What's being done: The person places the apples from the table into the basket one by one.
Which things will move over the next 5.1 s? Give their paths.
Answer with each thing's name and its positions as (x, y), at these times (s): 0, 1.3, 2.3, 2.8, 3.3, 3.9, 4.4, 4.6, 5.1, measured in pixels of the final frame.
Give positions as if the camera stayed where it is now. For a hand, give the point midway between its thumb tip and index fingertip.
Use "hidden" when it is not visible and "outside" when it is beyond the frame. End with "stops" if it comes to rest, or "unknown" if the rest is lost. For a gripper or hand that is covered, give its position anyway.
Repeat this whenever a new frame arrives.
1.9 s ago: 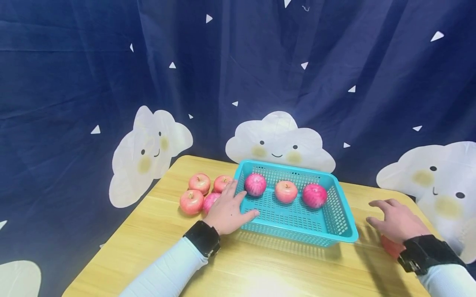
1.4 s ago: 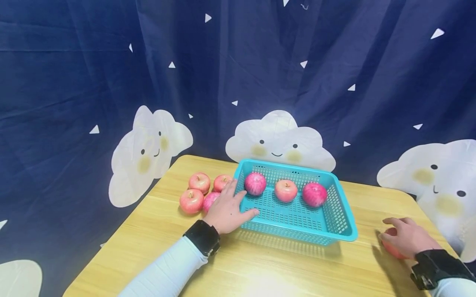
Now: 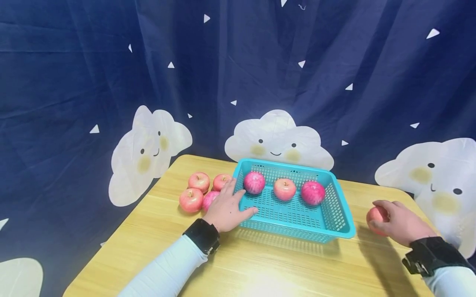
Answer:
light red apple: (379, 220) (324, 186) (298, 201) (297, 204) (298, 206) (302, 207) stops
right hand: (373, 213) (319, 186) (292, 202) (294, 205) (298, 201) (329, 208) (336, 206) stops

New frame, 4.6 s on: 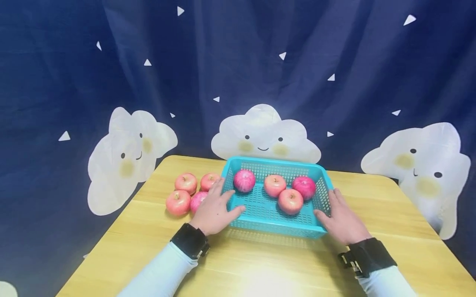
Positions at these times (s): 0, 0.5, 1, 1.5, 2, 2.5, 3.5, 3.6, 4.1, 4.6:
dark pink apple: (200, 203) (200, 203) (200, 203) (203, 205) (204, 215) (204, 187) (263, 189) (262, 191) (259, 195) (259, 196)
left hand: (237, 199) (234, 194) (211, 190) (212, 205) (211, 215) (210, 189) (268, 190) (267, 193) stops

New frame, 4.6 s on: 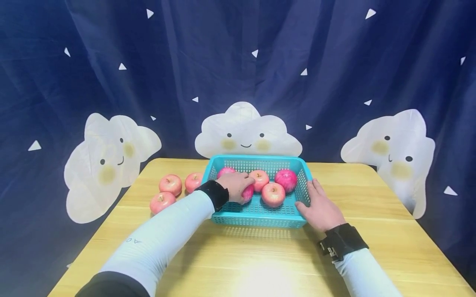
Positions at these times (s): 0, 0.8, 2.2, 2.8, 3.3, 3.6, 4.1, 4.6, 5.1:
left hand: (250, 192) (250, 191) (225, 182) (193, 183) (178, 190) (174, 194) (173, 199) (172, 200) (171, 203)

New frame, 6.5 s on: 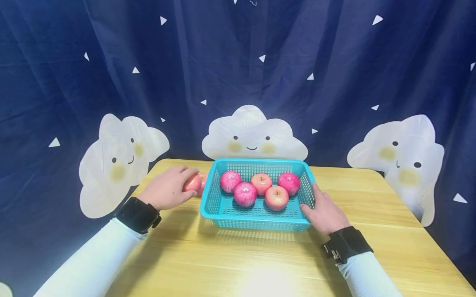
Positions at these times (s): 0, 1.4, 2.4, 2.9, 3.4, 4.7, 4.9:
light red apple: (191, 185) (222, 195) (226, 206) stops
left hand: (195, 184) (227, 198) (233, 209) (233, 209) (220, 194) (183, 184) (183, 185)

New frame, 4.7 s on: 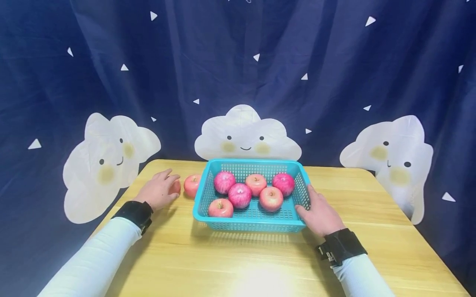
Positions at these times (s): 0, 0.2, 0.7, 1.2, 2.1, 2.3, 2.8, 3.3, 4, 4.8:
light red apple: (170, 187) (170, 187) (171, 187) (170, 190) (179, 186) (187, 186) (196, 181) (222, 185) (251, 196) (255, 210)
left hand: (176, 186) (176, 187) (176, 188) (175, 189) (184, 185) (189, 183) (201, 181) (226, 187) (255, 201) (256, 214)

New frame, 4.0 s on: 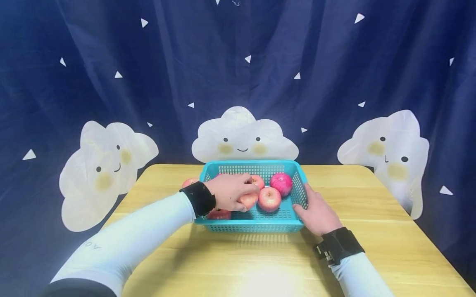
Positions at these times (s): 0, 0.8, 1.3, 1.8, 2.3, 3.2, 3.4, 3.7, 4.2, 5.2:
light red apple: (248, 197) (253, 211) (253, 212) (251, 213) stops
left hand: (252, 202) (254, 215) (255, 216) (253, 217) (248, 211) (204, 173) (194, 174) (194, 180) (200, 185) (198, 187)

